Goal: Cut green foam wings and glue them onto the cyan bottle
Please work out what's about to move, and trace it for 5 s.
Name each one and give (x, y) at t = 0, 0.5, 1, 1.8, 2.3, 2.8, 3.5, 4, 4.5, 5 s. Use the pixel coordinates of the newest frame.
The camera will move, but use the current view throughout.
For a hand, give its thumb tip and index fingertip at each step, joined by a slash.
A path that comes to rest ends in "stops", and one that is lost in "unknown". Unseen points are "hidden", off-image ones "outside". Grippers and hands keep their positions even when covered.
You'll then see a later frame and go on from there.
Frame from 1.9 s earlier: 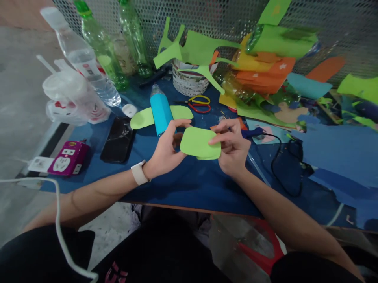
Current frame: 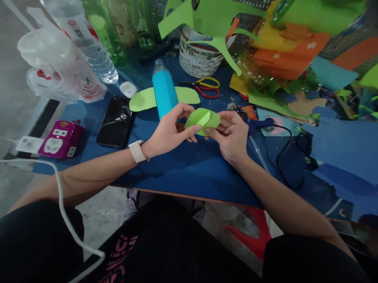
small green foam tail pieces: (203, 121) (203, 126) (206, 127) (204, 133) (201, 127) (201, 132) (203, 129) (207, 129) (204, 130) (202, 132)
left hand: (208, 128)/(195, 118) (210, 140)/(199, 118) (209, 132)/(197, 133) (212, 148)/(200, 130) (204, 131)/(193, 131) (202, 126)/(185, 138) (201, 129)/(203, 122) (201, 133)/(197, 142) (197, 134)/(203, 122) (201, 134)/(196, 138)
right hand: (201, 132)/(214, 119) (199, 135)/(209, 127) (198, 139)/(207, 129) (201, 135)/(207, 134) (202, 132)/(207, 121) (199, 137)/(203, 125) (202, 131)/(210, 128) (204, 129)/(213, 125) (202, 131)/(207, 127) (206, 129)/(209, 130)

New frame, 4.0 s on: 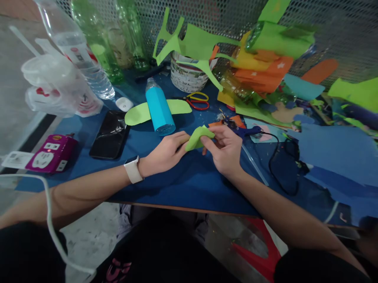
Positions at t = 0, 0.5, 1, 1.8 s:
left hand: (193, 141)/(191, 150) (190, 143)/(194, 131) (194, 143)/(189, 147) (196, 143)/(180, 150)
right hand: (195, 137)/(204, 134) (194, 140)/(199, 136) (197, 137)/(201, 138) (196, 141)/(198, 140)

